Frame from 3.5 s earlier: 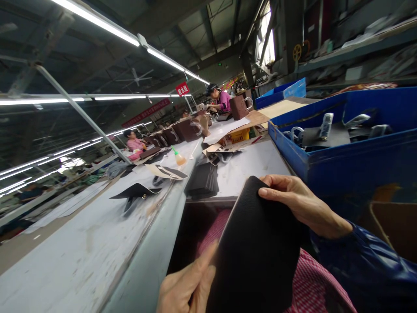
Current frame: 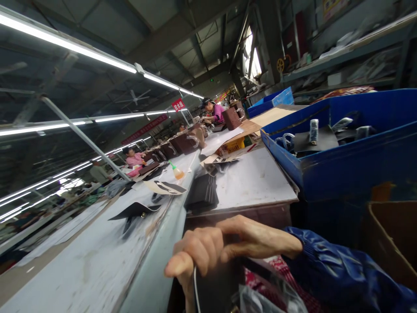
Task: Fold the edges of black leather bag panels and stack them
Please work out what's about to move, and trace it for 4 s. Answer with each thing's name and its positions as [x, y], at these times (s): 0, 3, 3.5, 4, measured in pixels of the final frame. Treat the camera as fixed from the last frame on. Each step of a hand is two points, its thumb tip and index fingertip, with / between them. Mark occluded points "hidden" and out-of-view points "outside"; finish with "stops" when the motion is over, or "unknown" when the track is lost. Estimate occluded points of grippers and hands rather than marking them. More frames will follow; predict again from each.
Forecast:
black leather bag panel with wrapped handle: [225, 287] [252, 271] [285, 193] [309, 137]
right hand: [221, 261]/[218, 247] [244, 258]/[246, 246] unknown

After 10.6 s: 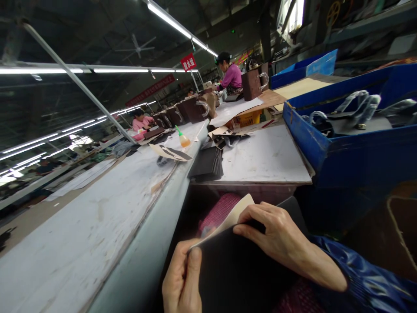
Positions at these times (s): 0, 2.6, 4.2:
black leather bag panel with wrapped handle: [238, 261] [243, 244] [253, 239]
left hand: [198, 244]/[202, 243] [204, 242]/[206, 235] [203, 248]/[211, 229]
right hand: [234, 226]/[242, 226] [234, 210]/[230, 218] [269, 183]/[279, 191]

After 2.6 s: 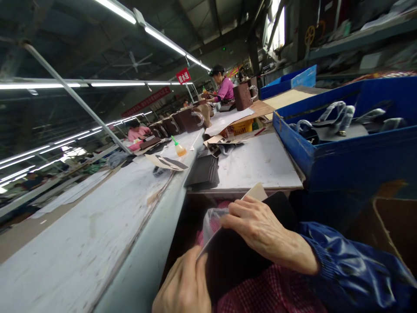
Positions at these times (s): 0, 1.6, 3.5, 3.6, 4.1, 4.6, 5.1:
black leather bag panel with wrapped handle: [238, 252] [244, 245] [259, 258] [260, 259] [257, 258] [271, 260] [246, 270]
right hand: [227, 218]/[225, 227] [257, 191]/[268, 198] [256, 213]/[271, 228] [253, 216]/[268, 229] [249, 212]/[258, 222] [253, 218]/[264, 227] [251, 219]/[225, 217]

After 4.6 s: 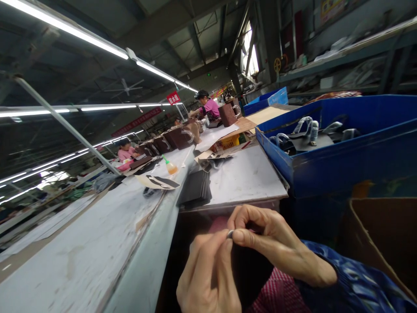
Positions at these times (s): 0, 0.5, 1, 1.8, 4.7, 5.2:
black leather bag panel with wrapped handle: [246, 271] [224, 283] [211, 274] [210, 263] [264, 145] [306, 142]
left hand: [226, 238]/[235, 236] [191, 241]/[199, 253] [174, 273]/[186, 231] [185, 250]/[188, 262] [155, 218]/[150, 206] [162, 196]/[158, 195]
right hand: [228, 233]/[242, 240] [226, 234]/[208, 234] [209, 237]/[216, 237] [195, 236]/[198, 231] [283, 130]/[283, 133] [207, 187]/[204, 184]

